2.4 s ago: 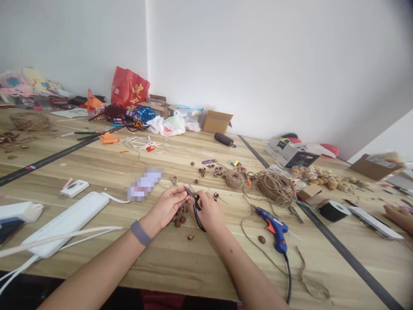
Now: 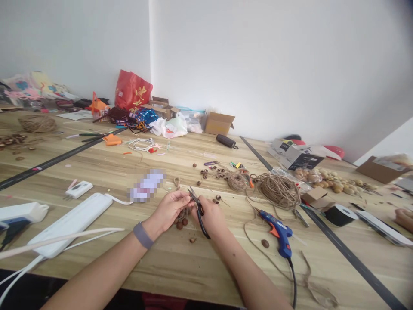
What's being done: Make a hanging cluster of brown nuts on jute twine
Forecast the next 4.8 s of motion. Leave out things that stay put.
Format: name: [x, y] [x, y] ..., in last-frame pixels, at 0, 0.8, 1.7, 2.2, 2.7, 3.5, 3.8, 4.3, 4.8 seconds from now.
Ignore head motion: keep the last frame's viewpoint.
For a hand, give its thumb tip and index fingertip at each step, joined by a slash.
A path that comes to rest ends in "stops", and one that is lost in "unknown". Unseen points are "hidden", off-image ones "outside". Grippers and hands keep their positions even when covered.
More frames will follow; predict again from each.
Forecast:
black scissors: [199, 208] [199, 207] [198, 209] [198, 207] [197, 209] [196, 208] [196, 208] [213, 196] [240, 207]
left hand: [192, 198]/[191, 200] [194, 197]/[190, 195] [194, 198]/[190, 198] [194, 197]/[191, 196] [194, 198]/[190, 198] [194, 196]/[190, 197] [194, 197]/[189, 199] [187, 194]/[188, 187] [186, 194]/[186, 189]
right hand: [194, 206]/[196, 208] [194, 208]/[196, 203] [195, 205]/[196, 206] [194, 207]/[196, 203] [195, 205]/[196, 205] [192, 207]/[196, 203] [194, 205]/[196, 204] [209, 196]/[216, 193] [233, 203]/[244, 204]

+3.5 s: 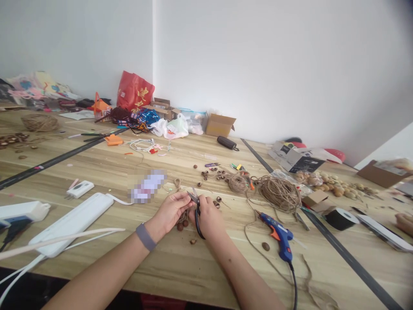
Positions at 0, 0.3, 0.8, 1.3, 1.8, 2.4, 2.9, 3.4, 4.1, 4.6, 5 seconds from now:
black scissors: [197, 209] [197, 210] [214, 198] [241, 210] [238, 217] stops
brown nut shell piece: [199, 184] [199, 184] [199, 184] [199, 184] [199, 184] [199, 184] [198, 184] [193, 195] [193, 195] stops
left hand: [195, 198]/[191, 198] [195, 199]/[190, 200] [188, 195]/[189, 189] [187, 195]/[187, 191] [188, 197]/[188, 191] [188, 196]/[187, 191] [188, 195]/[187, 191] [191, 196]/[191, 190] [192, 198]/[190, 192] unknown
right hand: [193, 208]/[197, 205] [195, 207]/[197, 205] [210, 198]/[217, 195] [234, 205]/[245, 206] [236, 203]/[232, 203] [203, 180]/[203, 179] [203, 185]/[198, 182] [195, 192]/[188, 192] [192, 199]/[190, 194] [192, 197]/[190, 195] [194, 195]/[192, 199]

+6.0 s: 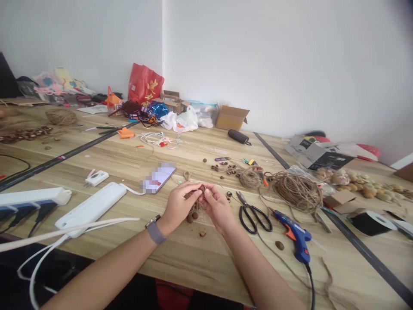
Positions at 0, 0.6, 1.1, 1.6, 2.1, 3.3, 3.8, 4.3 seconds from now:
brown nut shell piece: [203, 189] [203, 189] [203, 191] [203, 193] [210, 187] [224, 191] [223, 188] [207, 194]
left hand: [198, 190]/[203, 188] [199, 191]/[205, 187] [201, 193]/[206, 185] [201, 194]/[210, 188] [202, 193]/[207, 187] [203, 193]/[204, 187] [203, 194]/[205, 189] [204, 197]/[208, 192]
right hand: [204, 189]/[200, 186] [204, 190]/[200, 186] [204, 192]/[200, 185] [204, 193]/[202, 189] [212, 188]/[210, 187] [226, 193]/[221, 189] [222, 190]/[218, 187] [206, 200]/[205, 183]

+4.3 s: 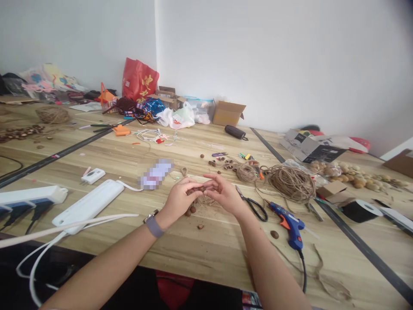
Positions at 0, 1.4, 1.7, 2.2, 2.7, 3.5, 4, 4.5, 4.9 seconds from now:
brown nut shell piece: [204, 188] [206, 187] [231, 183] hidden hidden [200, 185] [200, 182] [199, 184] [212, 176]
right hand: [204, 193]/[202, 177] [206, 187]/[203, 182] [231, 183]/[227, 180] [229, 192]/[223, 190] [231, 192]/[224, 191] [201, 187]/[197, 183] [202, 185]/[196, 178] [198, 188]/[195, 180] [213, 181]/[210, 176]

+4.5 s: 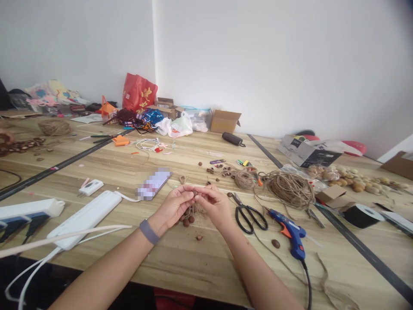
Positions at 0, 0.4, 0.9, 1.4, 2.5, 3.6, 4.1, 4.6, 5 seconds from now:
brown nut shell piece: [196, 193] [209, 184] stops
brown nut shell piece: [229, 195] [225, 198] [220, 200] [199, 196] [198, 193] [198, 194] [199, 195] [200, 195] [203, 195]
left hand: [197, 194]/[193, 189] [197, 194]/[192, 191] [198, 195]/[193, 193] [199, 197]/[194, 195] [194, 195]/[195, 193] [194, 197]/[198, 196] [194, 198]/[197, 201] [195, 194]/[195, 194] [197, 198]/[203, 192]
right hand: [195, 197]/[192, 189] [211, 189]/[207, 184] [222, 205]/[217, 201] [200, 199]/[196, 195] [197, 198]/[201, 194] [200, 197]/[200, 193] [201, 196]/[200, 196] [202, 194]/[205, 195] [204, 196]/[207, 192]

